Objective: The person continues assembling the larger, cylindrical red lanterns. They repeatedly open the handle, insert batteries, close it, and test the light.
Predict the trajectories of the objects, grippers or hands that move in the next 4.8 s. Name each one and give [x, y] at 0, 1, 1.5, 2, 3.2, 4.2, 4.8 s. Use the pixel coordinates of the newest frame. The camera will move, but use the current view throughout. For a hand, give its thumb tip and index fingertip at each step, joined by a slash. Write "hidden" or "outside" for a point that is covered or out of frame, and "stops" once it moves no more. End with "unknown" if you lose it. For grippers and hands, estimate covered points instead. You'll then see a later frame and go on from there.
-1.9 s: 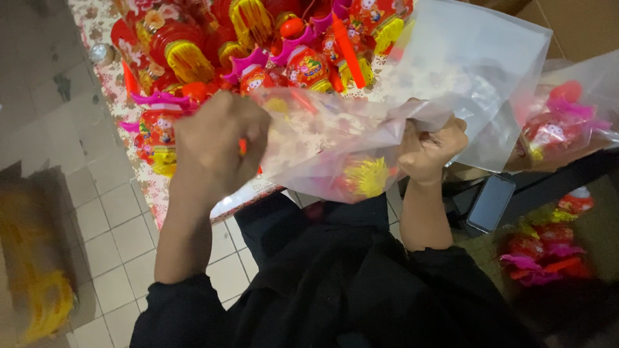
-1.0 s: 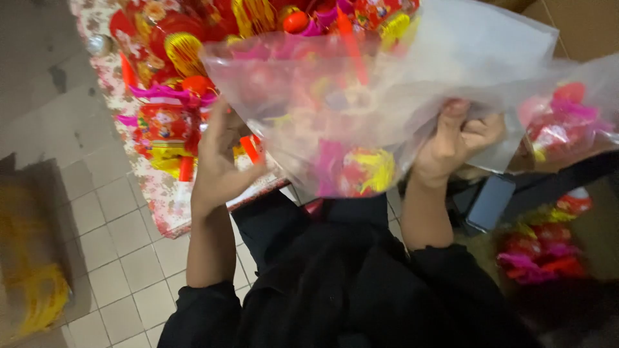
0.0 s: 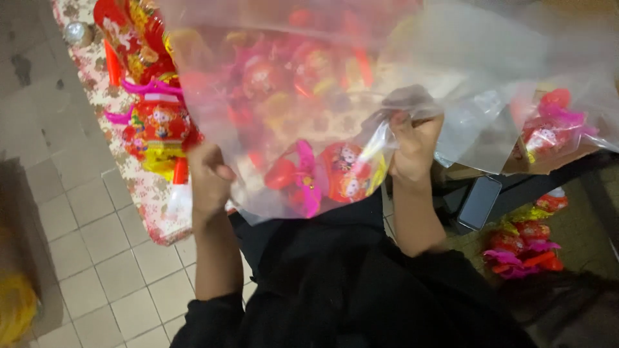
clear plastic bag: [305, 111] [315, 92] [368, 155] [240, 127] [211, 37] outside [435, 67]
red lantern with pink top: [334, 174] [331, 147] [366, 175] [241, 136] [213, 11] outside [384, 67]
left hand: [230, 154]/[235, 132] [227, 158]/[199, 120] [248, 181]/[230, 158] [147, 128]/[152, 124] [264, 136]/[185, 95] [263, 121]/[249, 85] [186, 94]/[179, 81]
right hand: [396, 118]/[391, 99] [448, 121]/[429, 153] [491, 157]/[505, 143] [406, 146]/[413, 81] [331, 83]/[363, 32] outside [259, 58]/[256, 40]

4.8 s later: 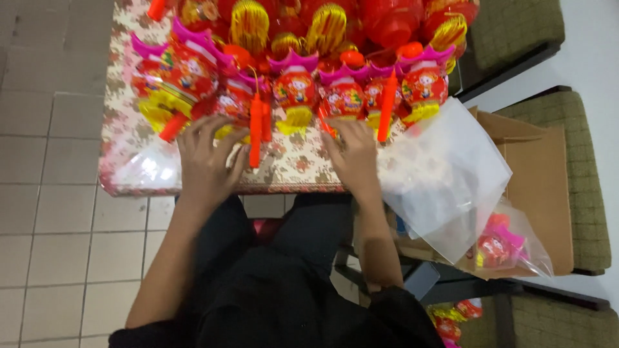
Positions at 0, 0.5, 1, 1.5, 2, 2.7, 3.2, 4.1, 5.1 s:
red lantern with pink top: [295, 89] [309, 103] [321, 110] [365, 87] [399, 133] [343, 177] [330, 176] [334, 186] [334, 186]
red plastic lantern handle: hidden hidden hidden hidden [286, 133] [277, 177] [274, 185] [295, 197] [298, 205]
left hand: [248, 145]/[248, 133] [297, 170]/[299, 167] [288, 148]/[291, 140] [284, 147]/[284, 126] [308, 137]/[273, 104] [279, 180]/[282, 165] [272, 188]/[273, 178] [282, 204]/[283, 186] [289, 220]/[285, 198]
right hand: [322, 135]/[325, 120] [299, 116]/[321, 85] [336, 118]/[341, 85] [401, 101]/[381, 65] [435, 135]/[419, 95] [341, 199]/[366, 161] [351, 178]/[355, 154] [296, 216]/[300, 185] [309, 216]/[310, 190]

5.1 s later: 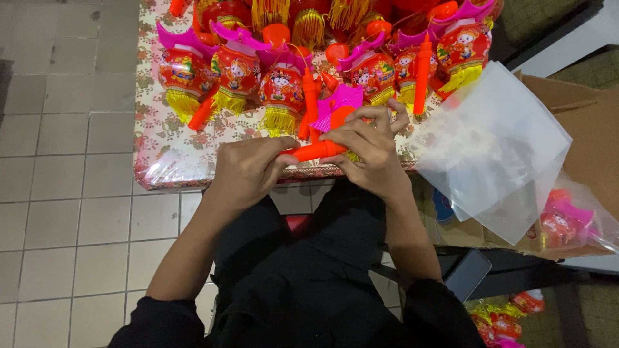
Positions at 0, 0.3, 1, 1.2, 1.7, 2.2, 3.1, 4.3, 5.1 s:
red plastic lantern handle: [309, 152] [302, 162] [311, 159] [307, 165] [297, 169] [286, 150] [270, 141] [288, 117] [272, 127]
left hand: [300, 164]/[297, 145] [305, 171]/[296, 154] [301, 157]/[309, 146] [321, 185]/[313, 150] [302, 169]/[306, 154] [276, 152]/[297, 144] [266, 145]/[288, 134] [317, 130]/[289, 101] [277, 131]/[279, 114]
right hand: [319, 162]/[322, 140] [319, 166]/[322, 145] [320, 165]/[320, 148] [318, 168]/[317, 152] [317, 159]/[316, 152] [317, 121]/[321, 108] [320, 123]/[342, 81] [329, 136]/[370, 107] [391, 118]/[401, 109]

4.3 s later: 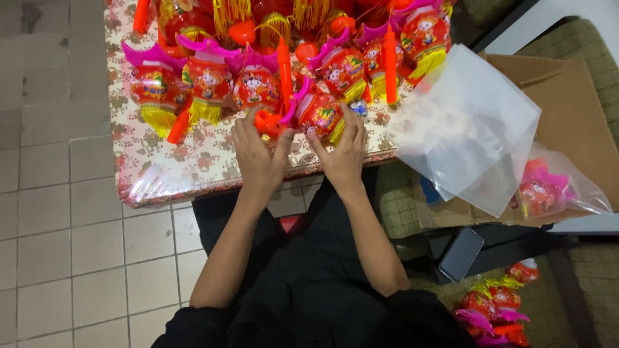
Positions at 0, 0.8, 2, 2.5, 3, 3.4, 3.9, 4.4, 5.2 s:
red plastic lantern handle: [263, 123] [249, 135] [259, 143] [273, 148] [280, 153] [279, 147] [285, 148] stops
blue and white battery: [356, 108] [356, 108] [369, 125] [309, 134] [288, 148] hidden hidden hidden hidden
blue and white battery: [362, 107] [362, 107] [362, 107] [362, 107] [362, 107] [362, 107] [362, 107] [373, 108] [300, 145]
left hand: [293, 132]/[262, 108] [254, 139]/[255, 121] [263, 147]/[266, 124] [278, 154]/[279, 129] [292, 157]/[287, 130] [283, 154]/[279, 128] [292, 154]/[288, 131] [292, 152]/[288, 128] [293, 157]/[296, 134]
right hand: [307, 137]/[343, 104] [366, 112]/[375, 103] [389, 115]/[381, 110] [323, 132]/[326, 126] [284, 149]/[289, 147] [297, 152]/[294, 142] [359, 120]/[363, 102] [371, 112]/[385, 101] [298, 148]/[304, 148]

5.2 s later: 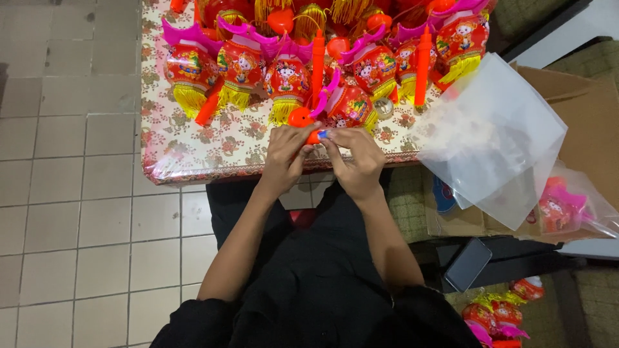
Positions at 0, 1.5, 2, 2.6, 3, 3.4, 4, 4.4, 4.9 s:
red plastic lantern handle: [309, 138] [267, 151] [271, 151] [274, 149] [276, 151] [277, 150] [281, 146] [275, 149] [280, 144]
left hand: [313, 147]/[319, 125] [283, 143]/[289, 136] [285, 147]/[285, 138] [286, 151]/[282, 141] [287, 156]/[279, 142] [283, 158]/[282, 142] [281, 153]/[280, 142] [283, 157]/[283, 147] [285, 154]/[274, 140]
right hand: [321, 139]/[327, 138] [302, 163]/[292, 157] [287, 151]/[286, 139] [294, 145]/[285, 135] [293, 151]/[282, 142] [293, 146]/[290, 141] [290, 148]/[293, 143] [288, 149]/[287, 143] [288, 145]/[289, 135]

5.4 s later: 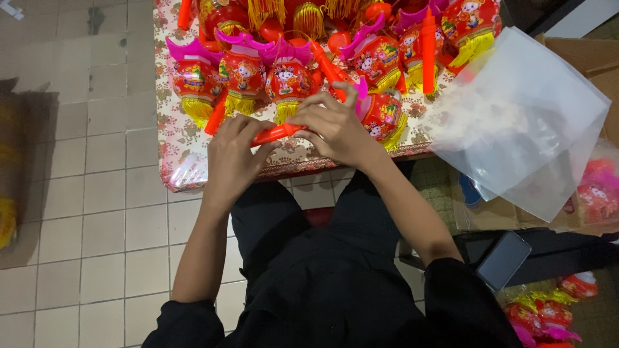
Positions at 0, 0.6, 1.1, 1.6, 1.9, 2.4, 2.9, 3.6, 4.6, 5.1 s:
red lantern with pink top: [380, 115] [380, 115] [380, 115] [380, 115] [380, 115] [380, 115] [369, 115] [352, 116] [342, 123] [337, 125]
red plastic lantern handle: [275, 133] [273, 132] [268, 130] [272, 134] [274, 131] [281, 132] [290, 123] [283, 119] [276, 126] [273, 133]
left hand: [276, 144]/[271, 126] [278, 139]/[265, 128] [274, 136]/[270, 125] [277, 137]/[272, 131] [280, 140]/[273, 125] [283, 142]/[277, 129] [289, 137]/[288, 117] [278, 134]/[289, 113] [271, 137]/[288, 127] [268, 138]/[283, 118]
right hand: [292, 134]/[291, 124] [292, 132]/[293, 122] [291, 130]/[291, 121] [292, 133]/[292, 124] [290, 132]/[291, 122] [294, 127]/[299, 110] [363, 145]/[376, 87] [360, 134]/[375, 94] [348, 145]/[364, 95] [347, 145]/[364, 97]

